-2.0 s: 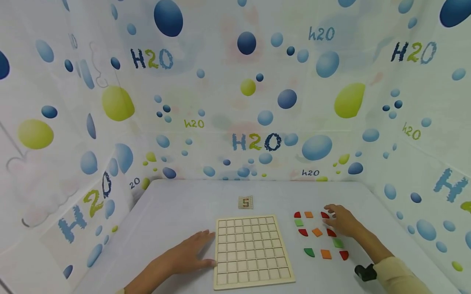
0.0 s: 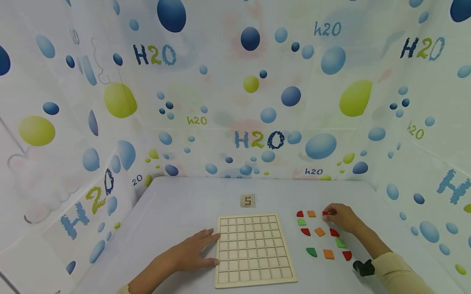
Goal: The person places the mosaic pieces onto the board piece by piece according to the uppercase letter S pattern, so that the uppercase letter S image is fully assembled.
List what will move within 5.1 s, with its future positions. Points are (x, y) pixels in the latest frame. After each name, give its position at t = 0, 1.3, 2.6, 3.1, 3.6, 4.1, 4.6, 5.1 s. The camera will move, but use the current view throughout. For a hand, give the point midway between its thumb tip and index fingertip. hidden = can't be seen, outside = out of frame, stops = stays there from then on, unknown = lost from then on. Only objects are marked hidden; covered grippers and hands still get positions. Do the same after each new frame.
red quarter-circle mosaic piece: (325, 213) (269, 222) (257, 228) stops
right hand: (318, 215) (261, 225) (251, 230) (258, 223) (291, 206) (305, 212) stops

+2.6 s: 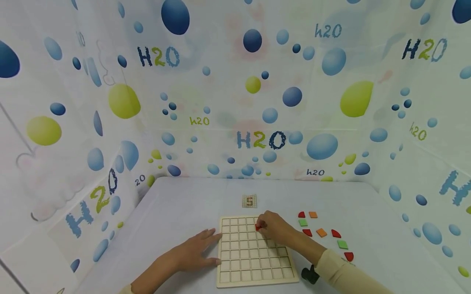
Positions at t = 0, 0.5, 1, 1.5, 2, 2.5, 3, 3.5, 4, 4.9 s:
orange square mosaic piece: (313, 215) (313, 215) (313, 215) (313, 215) (313, 215) (313, 215) (309, 213) (290, 212) (263, 219) (251, 226)
right hand: (253, 230) (260, 223) (293, 207) (307, 213) (306, 216) (307, 216) (302, 213) (283, 212) (257, 221) (244, 228)

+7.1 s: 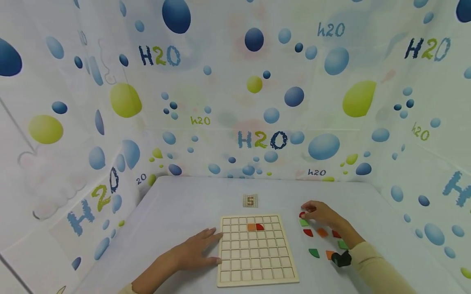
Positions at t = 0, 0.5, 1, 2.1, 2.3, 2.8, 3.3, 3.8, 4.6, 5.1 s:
red quarter-circle mosaic piece: (302, 215) (302, 213) (296, 212) (253, 221) (247, 221) (243, 226) stops
right hand: (296, 212) (296, 213) (290, 213) (246, 222) (240, 225) (235, 229) (237, 231) (238, 230) (286, 210) (299, 223)

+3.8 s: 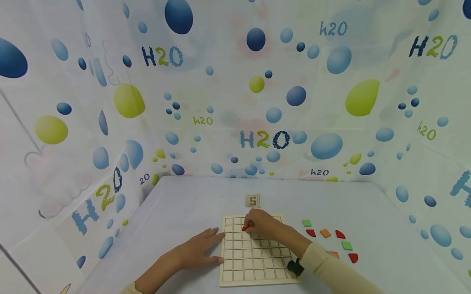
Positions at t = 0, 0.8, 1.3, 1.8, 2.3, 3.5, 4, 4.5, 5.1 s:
light green square mosaic piece: (306, 223) (306, 223) (306, 223) (307, 222) (306, 223) (267, 225) (249, 231) (245, 235) (245, 236)
right hand: (240, 230) (288, 210) (302, 223) (299, 224) (298, 224) (259, 226) (241, 233) (237, 237) (239, 239)

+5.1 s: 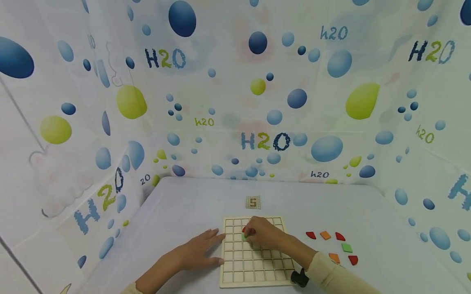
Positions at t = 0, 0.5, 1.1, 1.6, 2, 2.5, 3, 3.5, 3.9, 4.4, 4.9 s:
red quarter-circle mosaic piece: (311, 235) (311, 235) (311, 235) (311, 235) (309, 235) (307, 234) (295, 232) (270, 233) (253, 239) (245, 243) (246, 243)
right hand: (240, 240) (244, 236) (286, 227) (301, 236) (301, 237) (298, 237) (286, 235) (262, 236) (245, 243) (239, 248) (239, 248)

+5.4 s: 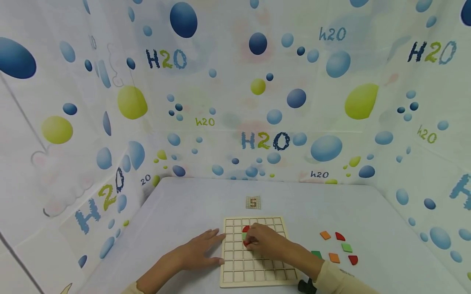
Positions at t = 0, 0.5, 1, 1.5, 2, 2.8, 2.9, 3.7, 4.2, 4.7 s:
orange square mosaic piece: (325, 235) (325, 235) (325, 235) (325, 235) (323, 234) (322, 236) (319, 235) (283, 234) (262, 241) (256, 244)
right hand: (240, 247) (263, 238) (305, 225) (316, 236) (314, 236) (313, 236) (311, 235) (274, 235) (253, 242) (248, 245)

